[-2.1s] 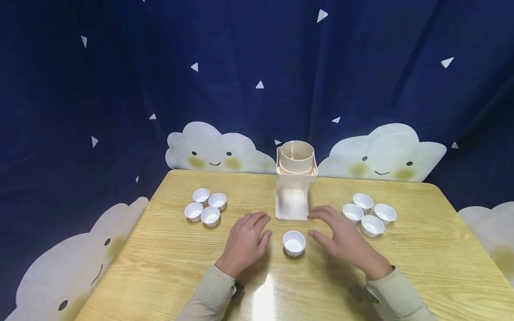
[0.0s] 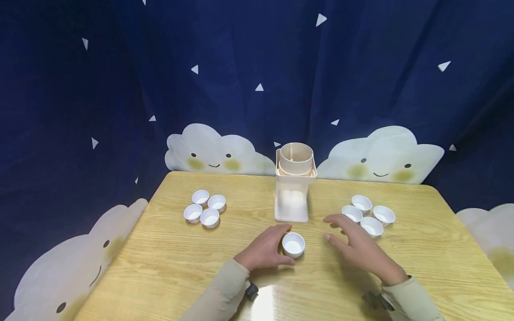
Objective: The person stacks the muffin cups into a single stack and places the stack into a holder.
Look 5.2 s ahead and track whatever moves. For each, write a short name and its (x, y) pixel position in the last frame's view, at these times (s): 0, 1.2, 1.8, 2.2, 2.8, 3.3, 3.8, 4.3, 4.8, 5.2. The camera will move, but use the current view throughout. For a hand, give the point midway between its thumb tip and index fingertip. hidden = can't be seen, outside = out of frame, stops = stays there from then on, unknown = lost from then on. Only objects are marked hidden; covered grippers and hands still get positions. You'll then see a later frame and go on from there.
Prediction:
white muffin cup: (293, 244) (288, 244) (283, 239) stops
right hand: (327, 227) (330, 229) (337, 228) (342, 227) (347, 227) (361, 221) (382, 217) (395, 209) (394, 213) (389, 214)

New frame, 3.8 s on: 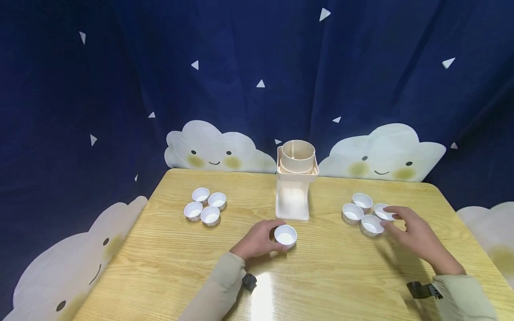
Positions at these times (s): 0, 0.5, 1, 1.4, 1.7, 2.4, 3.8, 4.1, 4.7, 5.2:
white muffin cup: (383, 212) (383, 212) (383, 212) (383, 212) (383, 212) (386, 212) (378, 197) (366, 202) (338, 214) (318, 221)
right hand: (384, 215) (396, 208) (395, 212) (390, 213) (388, 213) (386, 213) (377, 198) (368, 202) (340, 214) (319, 220)

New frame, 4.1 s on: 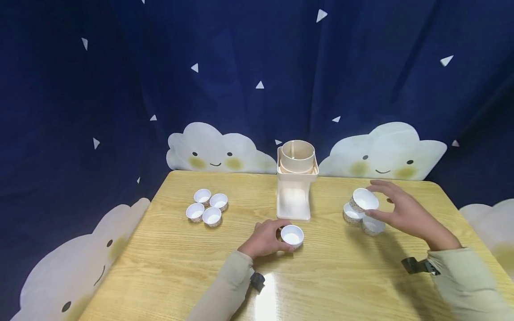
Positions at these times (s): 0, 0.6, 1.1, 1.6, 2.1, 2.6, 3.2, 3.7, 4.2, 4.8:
white muffin cup: (365, 201) (337, 212) (317, 220) (311, 224) (305, 227) (297, 229) (294, 234) stops
right hand: (368, 201) (340, 213) (320, 219) (314, 223) (308, 228) (302, 229) (298, 233) (297, 235) (297, 236) (302, 234)

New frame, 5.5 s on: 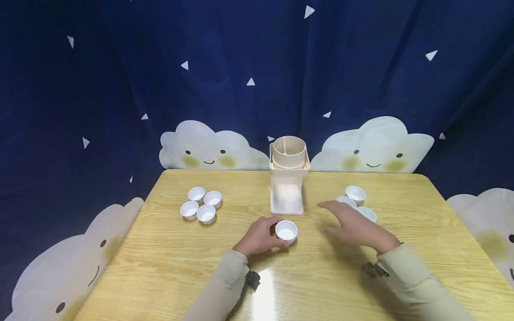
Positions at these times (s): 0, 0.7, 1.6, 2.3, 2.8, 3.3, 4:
right hand: (323, 216) (354, 198) (362, 205) (365, 215) (367, 215) (368, 218) (374, 216)

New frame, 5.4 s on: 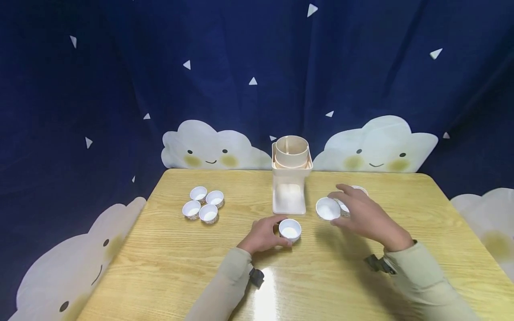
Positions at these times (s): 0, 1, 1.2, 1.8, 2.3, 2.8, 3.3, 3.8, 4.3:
white muffin cup: (328, 210) (310, 215) (303, 216) (294, 221) (293, 225) (291, 226) stops
right hand: (333, 209) (315, 214) (308, 216) (300, 222) (299, 224) (298, 226) (297, 227) (297, 227) (301, 224)

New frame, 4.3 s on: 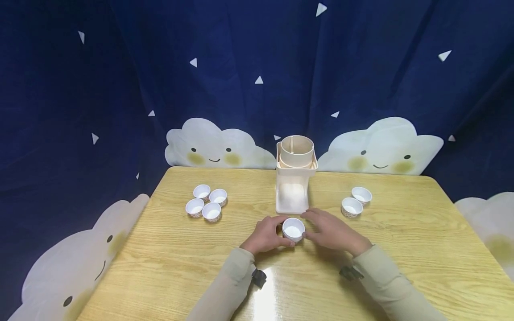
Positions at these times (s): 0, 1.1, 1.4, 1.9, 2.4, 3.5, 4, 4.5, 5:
white muffin cup: (361, 195) (361, 195) (361, 195) (361, 195) (359, 193) (350, 185) (334, 195) (328, 200) (316, 207)
right hand: (305, 224) (369, 190) (372, 189) (360, 193) (359, 196) (348, 183) (333, 191) (325, 195) (316, 204)

